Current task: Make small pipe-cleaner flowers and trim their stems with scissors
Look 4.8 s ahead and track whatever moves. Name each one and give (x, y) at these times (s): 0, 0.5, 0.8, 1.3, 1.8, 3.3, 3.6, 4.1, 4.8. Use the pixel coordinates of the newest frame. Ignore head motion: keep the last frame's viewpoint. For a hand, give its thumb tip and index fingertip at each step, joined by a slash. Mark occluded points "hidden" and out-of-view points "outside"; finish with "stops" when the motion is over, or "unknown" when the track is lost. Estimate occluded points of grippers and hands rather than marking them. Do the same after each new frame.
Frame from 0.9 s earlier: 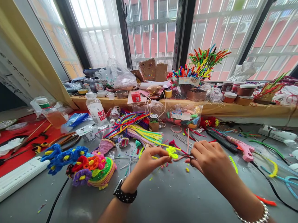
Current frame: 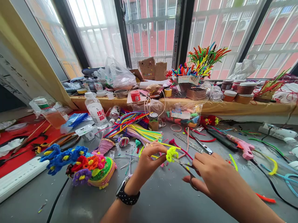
small metal scissors: (187, 168) (187, 165) (187, 166) (187, 166) (188, 168) (187, 162) (186, 162) (187, 164) (187, 165)
left hand: (170, 155)/(170, 159) (168, 154)/(175, 155) (173, 155)/(175, 156) (172, 152)/(173, 154) (173, 151)/(174, 156) (166, 150)/(170, 146) (167, 151)/(168, 146) (171, 154)/(170, 149) (170, 151)/(171, 149)
right hand: (188, 175)/(197, 174) (189, 169)/(197, 169) (193, 170)/(198, 170) (193, 170)/(199, 171) (194, 173)/(198, 175) (182, 165)/(195, 165) (184, 166)/(194, 161) (186, 169)/(196, 168) (192, 167)/(199, 175)

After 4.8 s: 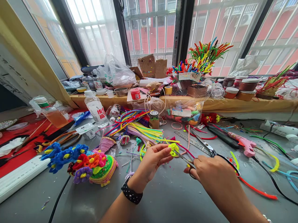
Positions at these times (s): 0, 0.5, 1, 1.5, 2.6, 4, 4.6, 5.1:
small metal scissors: (188, 162) (188, 161) (187, 163) (187, 164) (185, 162) (181, 165) stops
right hand: (194, 164)/(200, 173) (193, 165)/(197, 171) (186, 171)/(198, 170) (188, 169)/(198, 172) (185, 169)/(194, 173) (181, 167)/(189, 178) (177, 172)/(191, 195) (176, 175)/(194, 194)

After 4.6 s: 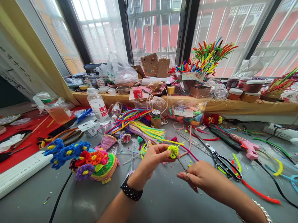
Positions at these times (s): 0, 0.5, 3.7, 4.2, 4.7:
right hand: (179, 172)/(193, 195) (178, 175)/(195, 195) (182, 172)/(195, 177) unknown

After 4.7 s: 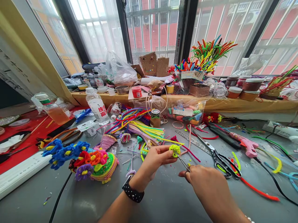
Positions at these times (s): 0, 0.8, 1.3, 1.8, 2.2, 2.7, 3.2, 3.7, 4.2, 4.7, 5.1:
yellow pipe-cleaner flower: (175, 150) (175, 149) (174, 148) (175, 150) (174, 149) (173, 149) (171, 148) (172, 152) (164, 141) (157, 136) (160, 138)
small metal scissors: hidden (183, 163) (183, 162) (183, 163) (183, 162) (184, 160) (197, 147) (197, 148) (202, 152) (200, 149) (202, 145)
left hand: (176, 152)/(179, 149) (177, 151)/(179, 147) (176, 150)/(177, 146) (177, 151)/(179, 149) (176, 151)/(178, 148) (176, 150)/(178, 148) (174, 147)/(175, 148) (174, 149)/(175, 151) (164, 141)/(167, 137) (159, 138)/(159, 132) (155, 135)/(161, 131)

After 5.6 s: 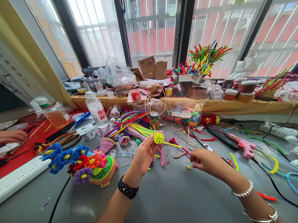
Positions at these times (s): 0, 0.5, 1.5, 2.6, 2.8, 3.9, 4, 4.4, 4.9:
yellow pipe-cleaner flower: (159, 138) (159, 138) (178, 152) (178, 154) (179, 155) (171, 150) (169, 147) (159, 141) (164, 126)
tiny yellow pipe-cleaner ball: (188, 167) (187, 166) (180, 150) (181, 152) (180, 157) (169, 198) stops
left hand: (153, 137)/(157, 134) (153, 137)/(157, 135) (179, 155)/(178, 148) (173, 148)/(178, 150) (174, 149)/(178, 151) (175, 155)/(173, 147) (171, 150)/(170, 145) (162, 142)/(159, 135) (161, 145)/(162, 144)
right hand: (195, 161)/(193, 162) (192, 164)/(188, 167) (185, 153)/(181, 153) (184, 154)/(182, 153) (185, 154)/(183, 154) (186, 144)/(183, 147) (189, 143)/(187, 145) (185, 150)/(184, 153) (182, 133)/(181, 136)

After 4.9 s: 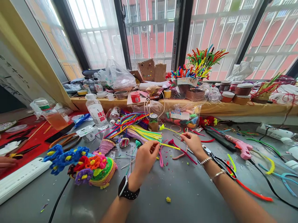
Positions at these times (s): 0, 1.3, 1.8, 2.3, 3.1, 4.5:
magenta pipe-cleaner flower: (172, 142) (172, 143) (179, 125) (162, 142) (167, 146) (174, 147)
tiny yellow pipe-cleaner ball: (168, 199) hidden hidden hidden hidden (182, 148)
left hand: (160, 146)/(162, 146) (172, 188)/(173, 187) (178, 164)/(179, 158) (165, 146)/(167, 145) (170, 152)/(172, 151) (169, 150)/(171, 150)
right hand: (181, 135)/(181, 137) (189, 154)/(189, 154) (191, 141)/(191, 142) (177, 165)/(179, 168) (183, 150)/(181, 146) (186, 150)/(184, 151)

